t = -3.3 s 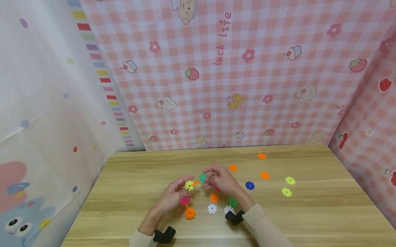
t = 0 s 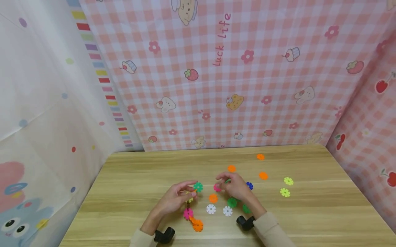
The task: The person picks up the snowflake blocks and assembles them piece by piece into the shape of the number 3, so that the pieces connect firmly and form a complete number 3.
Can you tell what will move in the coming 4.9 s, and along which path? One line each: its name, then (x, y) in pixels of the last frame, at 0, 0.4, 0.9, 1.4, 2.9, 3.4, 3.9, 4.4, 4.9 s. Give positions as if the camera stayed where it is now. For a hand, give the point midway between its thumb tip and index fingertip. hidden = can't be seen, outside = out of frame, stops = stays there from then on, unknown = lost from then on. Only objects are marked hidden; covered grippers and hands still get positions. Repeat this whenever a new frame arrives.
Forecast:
pink snowflake block: (217, 188) (217, 187) (217, 187) (218, 187) (208, 186) stops
right hand: (216, 180) (215, 184) (215, 185) (217, 184) (208, 183) (206, 181) (206, 184) stops

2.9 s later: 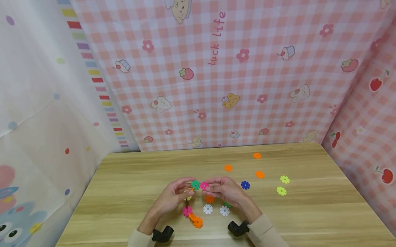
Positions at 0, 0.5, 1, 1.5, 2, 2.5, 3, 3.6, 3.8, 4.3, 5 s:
multicolored snowflake block chain: (189, 197) (189, 198) (189, 199) (189, 199) (189, 200) (190, 200) (186, 200) (183, 201) (183, 202) stops
orange snowflake block: (210, 199) (210, 199) (210, 199) (210, 199) (210, 199) (210, 199) (210, 199) (210, 196) (208, 189) (205, 185) (204, 184)
right hand: (205, 182) (203, 181) (203, 184) (202, 184) (201, 185) (203, 185) (209, 188) (210, 192) (209, 184) (205, 180) (205, 180)

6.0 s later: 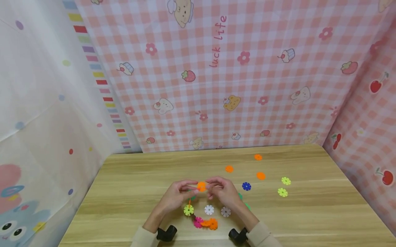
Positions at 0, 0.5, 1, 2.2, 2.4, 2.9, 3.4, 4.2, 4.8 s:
white snowflake block: (209, 210) (209, 210) (208, 210) (208, 187) stops
right hand: (206, 182) (208, 197) (207, 205) (208, 185) stops

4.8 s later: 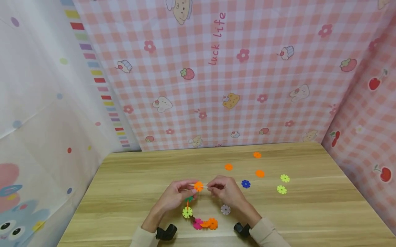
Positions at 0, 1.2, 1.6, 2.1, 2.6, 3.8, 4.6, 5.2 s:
green snowflake block: hidden (230, 202) (229, 195) (214, 187) (209, 184) (207, 185) (207, 188) (210, 193)
right hand: (207, 185) (227, 199) (228, 191) (213, 182) (209, 181) (208, 182) (227, 190) (242, 202)

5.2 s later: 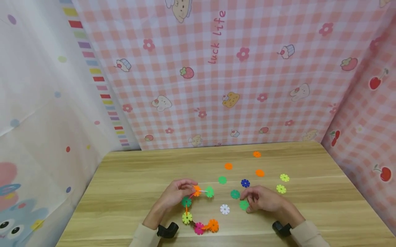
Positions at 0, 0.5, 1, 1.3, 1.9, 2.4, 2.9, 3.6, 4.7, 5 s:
teal snowflake block: (186, 202) (187, 201) (189, 202) (192, 202) (194, 201) (196, 201) (197, 202) (197, 202) (194, 203) (193, 202)
pink snowflake block: (192, 196) (193, 196) (196, 196) (198, 197) (201, 197) (203, 197) (203, 197) (203, 199) (200, 200) (199, 198)
orange snowflake block: (196, 191) (198, 191) (201, 192) (204, 194) (207, 194) (209, 195) (209, 195) (210, 197) (206, 197) (205, 196)
white snowflake block: (203, 191) (205, 192) (207, 193) (210, 196) (214, 197) (216, 197) (216, 198) (216, 199) (212, 201) (210, 199)
green snowflake block: (209, 192) (212, 194) (214, 195) (216, 198) (220, 200) (221, 200) (221, 201) (222, 203) (218, 204) (216, 203)
green snowflake block: (244, 205) (246, 203) (234, 191) (227, 185) (212, 183) (209, 184) (208, 184) (206, 186) (204, 189) (203, 188)
left hand: (195, 184) (196, 185) (198, 185) (201, 187) (203, 186) (204, 186) (203, 188) (204, 190) (203, 186) (202, 184)
right hand: (241, 202) (242, 199) (234, 186) (225, 182) (211, 180) (209, 180) (206, 181) (206, 184) (222, 192) (222, 203)

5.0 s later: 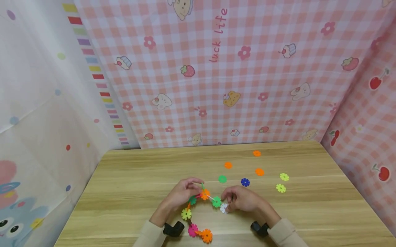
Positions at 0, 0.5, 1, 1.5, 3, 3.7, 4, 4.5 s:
white snowflake block: (224, 208) (225, 207) (219, 186) (210, 177) (207, 179) stops
right hand: (222, 202) (223, 203) (221, 182) (211, 173) (207, 175) (208, 174) (218, 173) (232, 186)

